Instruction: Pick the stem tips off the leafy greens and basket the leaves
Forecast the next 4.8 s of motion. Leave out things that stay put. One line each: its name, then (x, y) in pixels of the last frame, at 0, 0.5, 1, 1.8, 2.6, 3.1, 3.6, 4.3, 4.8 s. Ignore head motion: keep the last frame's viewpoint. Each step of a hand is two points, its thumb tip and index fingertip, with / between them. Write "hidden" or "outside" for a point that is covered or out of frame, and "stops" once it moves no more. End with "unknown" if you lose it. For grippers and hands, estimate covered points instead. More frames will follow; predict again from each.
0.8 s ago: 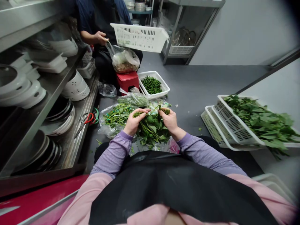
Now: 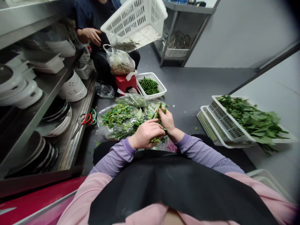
bunch of leafy greens: (155, 133) (142, 131) (150, 133) (154, 140) (153, 141) (152, 136) (151, 138) (151, 133) (146, 128)
left hand: (162, 139)/(166, 139) (145, 117)/(145, 113) (150, 120)/(149, 119) (152, 120)/(149, 120) (155, 124)/(153, 123) (151, 119)/(147, 121) (149, 117)/(146, 121) (148, 118)/(147, 120) (134, 110)/(134, 113)
right hand: (159, 109)/(158, 112) (169, 107)/(169, 106) (150, 122)/(152, 122) (155, 130)/(153, 130) (153, 129)/(152, 131) (156, 123)/(153, 122) (152, 131)/(151, 132) (155, 122)/(155, 126) (162, 118)/(160, 122)

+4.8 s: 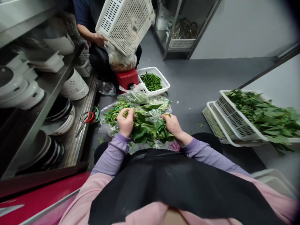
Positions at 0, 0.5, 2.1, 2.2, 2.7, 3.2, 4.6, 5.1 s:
bunch of leafy greens: (146, 128) (141, 129) (173, 126) (185, 127) (160, 132) (150, 132) (129, 119) (151, 136)
left hand: (133, 110)/(133, 113) (138, 111)/(137, 114) (174, 106)/(168, 106) (181, 107)/(175, 107) (157, 117)/(157, 115) (146, 115)/(144, 115) (125, 106)/(123, 109) (144, 112)/(146, 114)
right hand: (163, 117)/(161, 121) (152, 114)/(149, 114) unknown

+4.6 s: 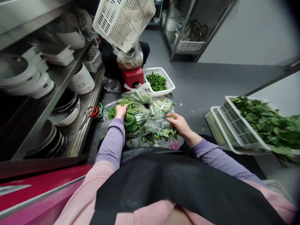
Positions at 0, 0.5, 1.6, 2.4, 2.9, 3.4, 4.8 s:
bunch of leafy greens: (132, 116) (154, 133) (148, 130) (143, 127) (148, 129) (132, 121) (153, 133)
left hand: (129, 103)/(127, 105) (149, 110)/(150, 112) (153, 117)/(151, 115) (140, 111)/(140, 111) (146, 111)/(143, 112) (133, 104)/(130, 103) (145, 108)/(146, 108)
right hand: (167, 119)/(166, 118) (146, 118)/(145, 115) (153, 111)/(152, 114) (142, 111)/(142, 111) (152, 118)/(154, 121) (163, 106)/(164, 111) (149, 118)/(147, 117)

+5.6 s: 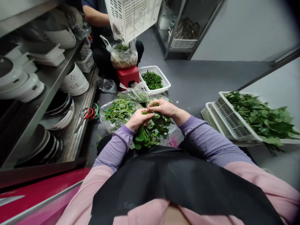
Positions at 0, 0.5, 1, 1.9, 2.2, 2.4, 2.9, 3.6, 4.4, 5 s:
bunch of leafy greens: (149, 130) (149, 130) (132, 121) (153, 132) (154, 132) (152, 129) (140, 124) (150, 127) (151, 127) (149, 122)
left hand: (154, 114)/(152, 115) (147, 110)/(147, 112) (133, 105)/(131, 104) (149, 114)/(153, 108) (150, 116)/(154, 109) (148, 113)/(151, 108) (139, 111)/(140, 110) (142, 108)/(145, 107) (148, 113)/(150, 107) (146, 109)/(146, 107)
right hand: (150, 109)/(148, 109) (153, 121)/(152, 124) (163, 109)/(164, 110) (146, 116)/(146, 115) (149, 117)/(147, 114) (151, 113)/(151, 112) (163, 106)/(163, 106) (147, 114)/(146, 112) (152, 112)/(150, 111) (161, 109)/(160, 107)

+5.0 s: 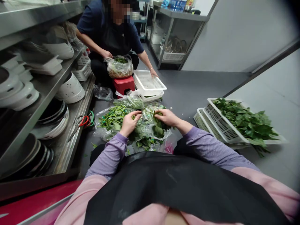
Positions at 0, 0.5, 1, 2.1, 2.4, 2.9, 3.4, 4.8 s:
bunch of leafy greens: (144, 128) (146, 136) (142, 135) (142, 139) (143, 139) (147, 139) (137, 126) (145, 132)
left hand: (142, 116)/(141, 114) (148, 119)/(145, 120) (141, 116)/(138, 117) (139, 116)/(137, 118) (140, 116)/(139, 118) (143, 118)/(141, 119) (129, 111)/(127, 111) (141, 119)/(142, 117)
right hand: (156, 115)/(155, 114) (147, 125)/(146, 125) (146, 125)/(144, 126) (138, 131)/(139, 129) (139, 132)/(139, 131) (144, 129)/(144, 131) (152, 114)/(152, 118) (148, 122)/(147, 123)

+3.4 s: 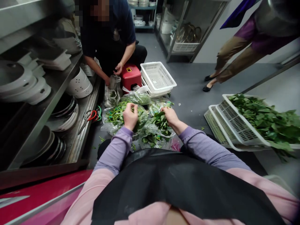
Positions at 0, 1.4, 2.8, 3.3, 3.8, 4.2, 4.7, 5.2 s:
bunch of leafy greens: (143, 122) (152, 128) (133, 121) (151, 130) (152, 130) (132, 121) (138, 124) (150, 131)
left hand: (136, 107)/(134, 107) (148, 115)/(149, 113) (131, 106)/(129, 103) (149, 108)/(152, 108) (148, 110)/(151, 111) (129, 104)/(129, 109) (133, 102)/(133, 108) (148, 112)/(145, 114)
right hand: (159, 110)/(159, 114) (156, 119)/(154, 119) (167, 112)/(167, 114) (145, 122)/(144, 119) (153, 118)/(152, 118) (155, 113)/(155, 113) (139, 114)/(140, 113) (151, 123)/(150, 124)

